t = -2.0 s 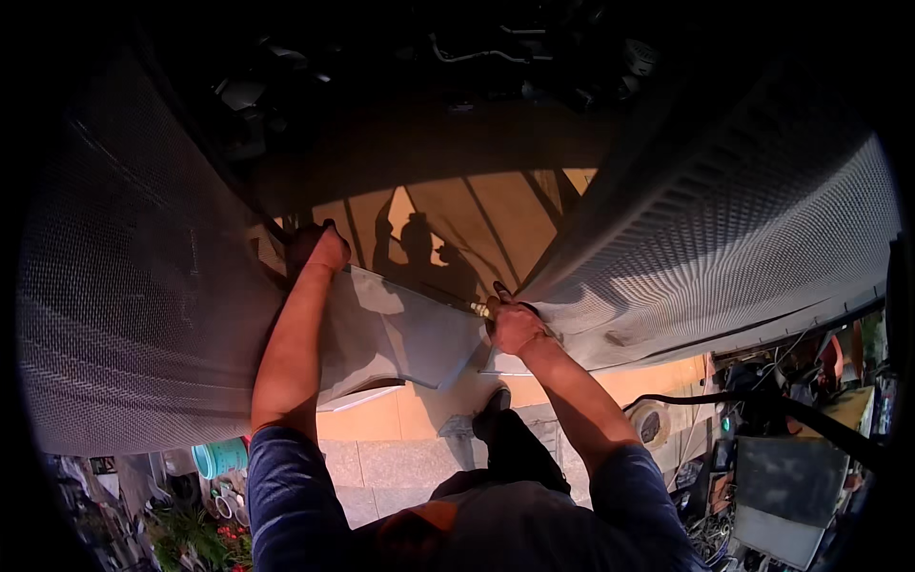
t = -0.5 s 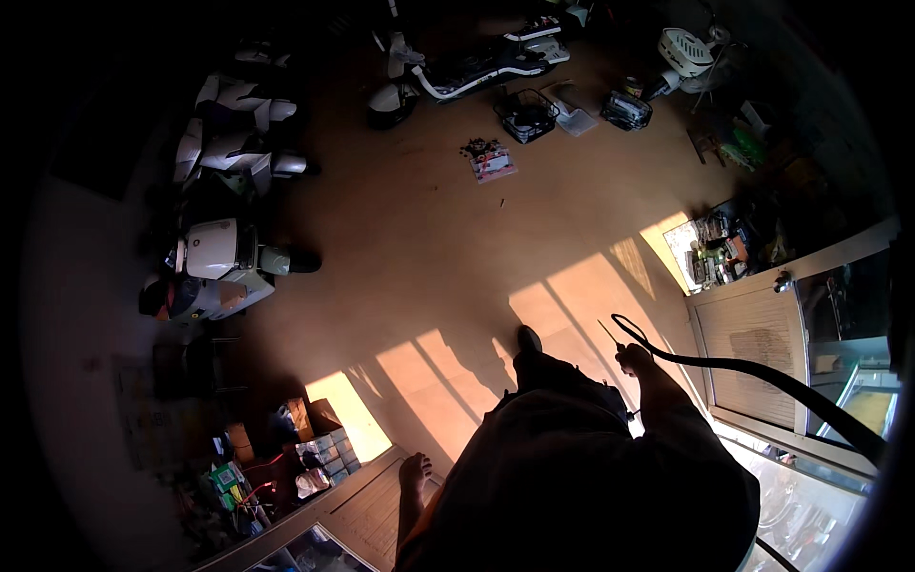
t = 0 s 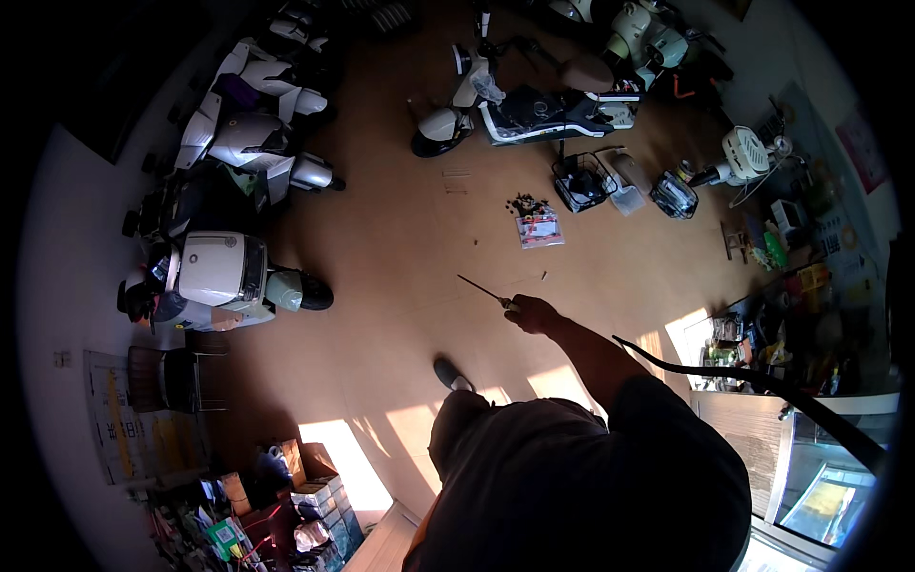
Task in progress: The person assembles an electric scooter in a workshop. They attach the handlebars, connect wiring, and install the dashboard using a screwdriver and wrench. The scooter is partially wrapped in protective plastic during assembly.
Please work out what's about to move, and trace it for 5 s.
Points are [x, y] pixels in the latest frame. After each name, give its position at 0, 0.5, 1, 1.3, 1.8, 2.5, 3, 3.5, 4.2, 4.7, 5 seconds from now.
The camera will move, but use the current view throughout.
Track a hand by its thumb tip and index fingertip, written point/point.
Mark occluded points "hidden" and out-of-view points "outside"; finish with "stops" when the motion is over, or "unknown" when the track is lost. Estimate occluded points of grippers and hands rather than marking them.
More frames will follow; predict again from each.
long screwdriver with yellowish handle: [496, 297] [525, 276] [405, 150] [395, 133] [407, 153] [402, 149] [394, 136] [474, 167] [549, 201] [551, 187] [546, 168]
small black metal bracket: hidden hidden hidden hidden hidden hidden hidden hidden hidden [548, 190] [534, 161]
left hand: [451, 496]/[448, 497] [274, 306]/[281, 316] [320, 286]/[315, 295] [303, 222]/[299, 230] [332, 131]/[331, 135] [373, 114]/[365, 117] [364, 107]/[357, 110] [412, 136]/[414, 136] [444, 143]/[451, 144] [437, 142]/[443, 140] [448, 141]/[455, 141]
right hand: [508, 315]/[512, 313] [521, 294]/[524, 296] [408, 156]/[417, 158] [393, 138]/[403, 144] [401, 150]/[411, 161] [394, 147]/[397, 160] [384, 135]/[385, 143] [462, 166]/[467, 173] [548, 207]/[550, 208] [549, 191]/[553, 191] [539, 161]/[538, 165]

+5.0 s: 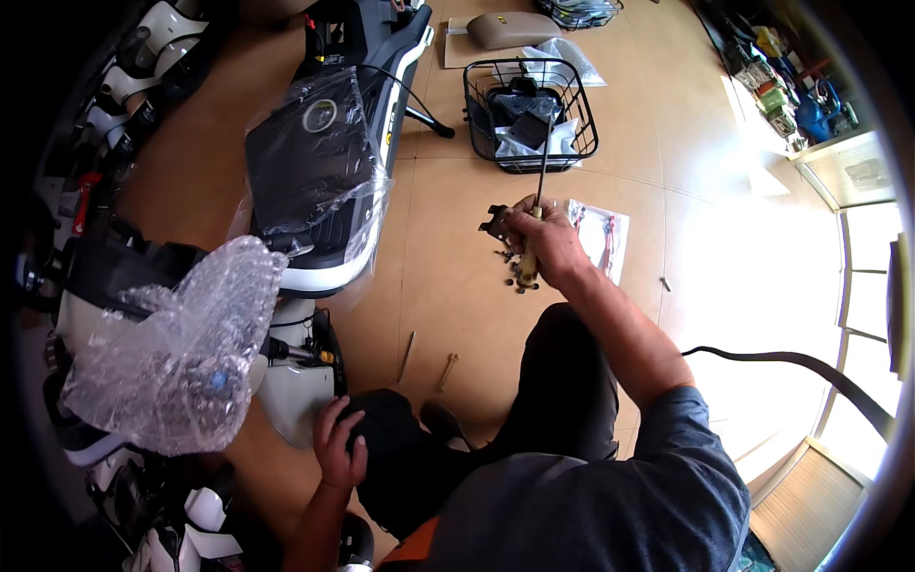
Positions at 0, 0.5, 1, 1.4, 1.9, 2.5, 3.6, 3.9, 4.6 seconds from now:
long screwdriver with yellowish handle: [539, 203] [467, 295] [381, 412] [348, 398] hidden [36, 296] hidden hidden hidden
small black metal bracket: [496, 223] [412, 315] [262, 527] hidden [52, 265] [43, 271] [43, 266] [45, 264] [37, 272]
left hand: [361, 438]/[360, 415] [369, 385]/[364, 370] [231, 516]/[224, 508] unknown
right hand: [507, 212]/[512, 215] [436, 298]/[438, 301] [344, 450]/[339, 434] [318, 439]/[313, 424] [78, 421]/[80, 397] [44, 272]/[37, 276] unknown

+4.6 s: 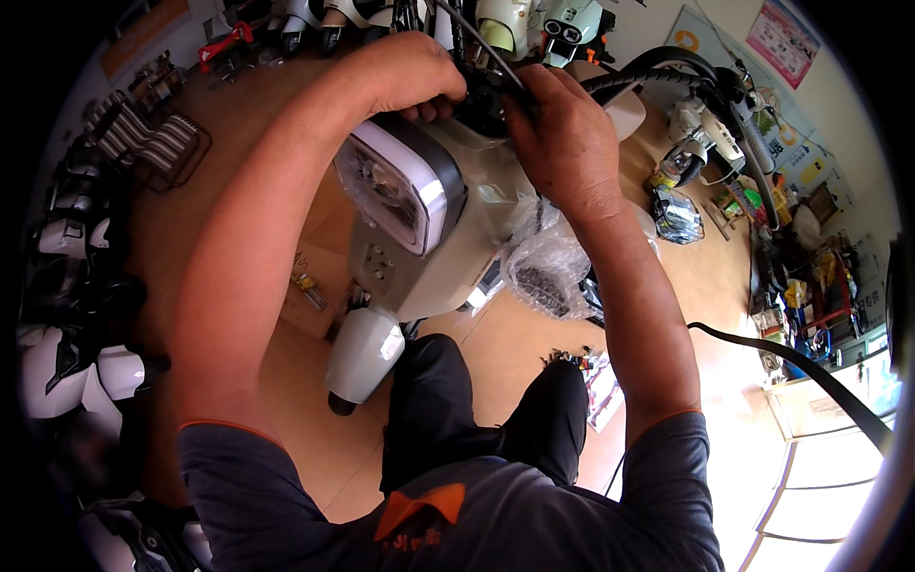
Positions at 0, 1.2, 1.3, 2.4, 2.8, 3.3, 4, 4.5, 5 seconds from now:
long screwdriver with yellowish handle: [508, 74] [512, 75] [510, 75] [491, 72] [493, 77] [490, 82] [491, 87] stops
small black wired part: hidden hidden hidden hidden hidden hidden hidden [361, 77] [352, 112]
left hand: [463, 92]/[454, 103] [478, 85]/[472, 80] [478, 88]/[472, 82] [449, 54]/[448, 68] [313, 44]/[317, 42] [412, 84]/[431, 108] [369, 114]/[387, 120] [371, 94]/[360, 79] [355, 125]/[360, 124]
right hand: [510, 100]/[518, 85] [516, 97]/[523, 84] [518, 97]/[523, 84] [510, 94]/[525, 85] [512, 96]/[528, 89] [518, 100]/[526, 92] [528, 110]/[527, 93] stops

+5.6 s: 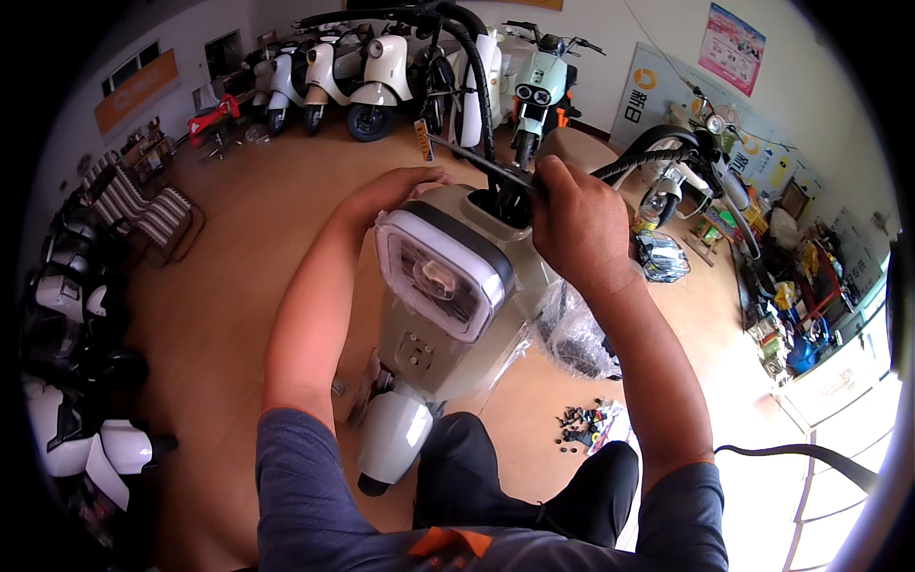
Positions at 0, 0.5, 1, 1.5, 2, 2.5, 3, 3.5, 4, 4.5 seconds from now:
long screwdriver with yellowish handle: [519, 180] [517, 185] [519, 179] [691, 316] [630, 416] [618, 438] [605, 426] [603, 426] [590, 425] [592, 422]
small black metal bracket: [518, 186] [513, 182] [520, 179] [669, 282] [613, 409] [600, 431] [584, 429] [582, 428] [568, 433] [570, 431]
left hand: [436, 173]/[451, 184] [493, 176]/[500, 193] [496, 176]/[502, 193] [472, 188]/[474, 215] [432, 202]/[433, 241] [438, 160]/[451, 198] [437, 170]/[444, 209] [434, 170]/[430, 210] [455, 192]/[454, 221] [451, 224]/[450, 244]
right hand: [541, 194]/[546, 182] [538, 199]/[545, 183] [538, 197]/[544, 179] [665, 296]/[667, 300] [613, 412]/[614, 416] [603, 435]/[606, 436] [589, 432]/[593, 433] [586, 434]/[590, 433] [574, 442]/[581, 434] [575, 438]/[581, 431]

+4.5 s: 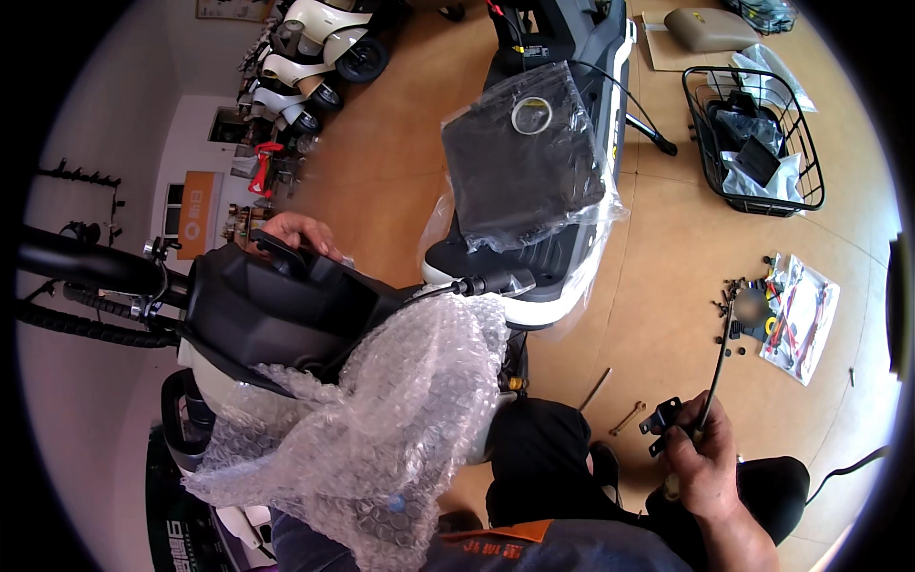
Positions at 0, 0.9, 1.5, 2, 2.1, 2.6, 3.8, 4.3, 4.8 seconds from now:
long screwdriver with yellowish handle: [709, 400] [710, 379] hidden hidden hidden hidden hidden hidden hidden
small black metal bracket: [662, 423] [662, 380] [746, 541] hidden hidden hidden hidden hidden hidden
black scooter handlebar: [154, 283] [154, 283] [154, 283] [154, 283] [169, 278] [230, 193] [294, 125] [239, 178] [219, 200]
left hand: [284, 238]/[329, 234] [249, 242]/[285, 231] [259, 256]/[286, 235] [262, 241]/[285, 221] [262, 242]/[283, 221] [261, 248]/[281, 222] [257, 160]/[288, 118] [229, 248]/[237, 194] [222, 245]/[237, 214]
right hand: [670, 436]/[681, 426] [674, 391]/[681, 387] [753, 558]/[801, 511] unknown

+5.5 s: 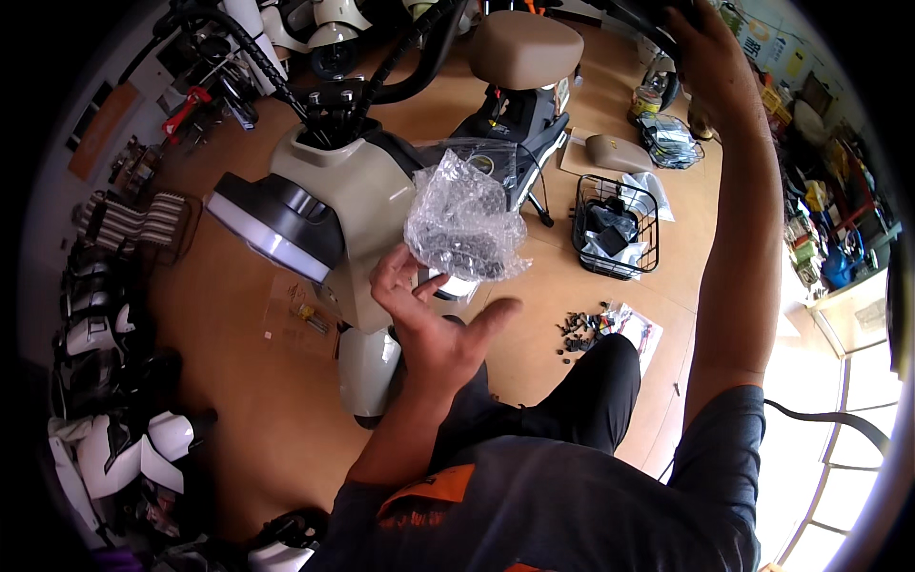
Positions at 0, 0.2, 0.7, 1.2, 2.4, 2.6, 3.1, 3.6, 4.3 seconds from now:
long screwdriver with yellowish handle: [695, 57] [688, 64] [764, 113] [622, 258] [501, 189] [496, 185] [489, 201] [496, 205] [504, 183]
bubble-wrapped dashboard: [463, 222] [461, 220] [434, 261] [453, 240] [444, 235] [439, 234] [435, 230] [438, 234] [451, 227]
left hand: [512, 307]/[403, 251] [513, 272]/[403, 232] [387, 317]/[336, 236] [434, 305]/[391, 238] [420, 286]/[412, 268] [420, 286]/[411, 276] [415, 287]/[404, 287] [425, 304]/[436, 278] [430, 289]/[431, 288]
right hand: [676, 13]/[670, 10] [665, 9]/[667, 13] [777, 89]/[766, 80] [596, 254]/[592, 225] [501, 214]/[514, 195] [492, 214]/[514, 185] [485, 218]/[513, 198] [491, 219]/[511, 203] [508, 206]/[515, 177]

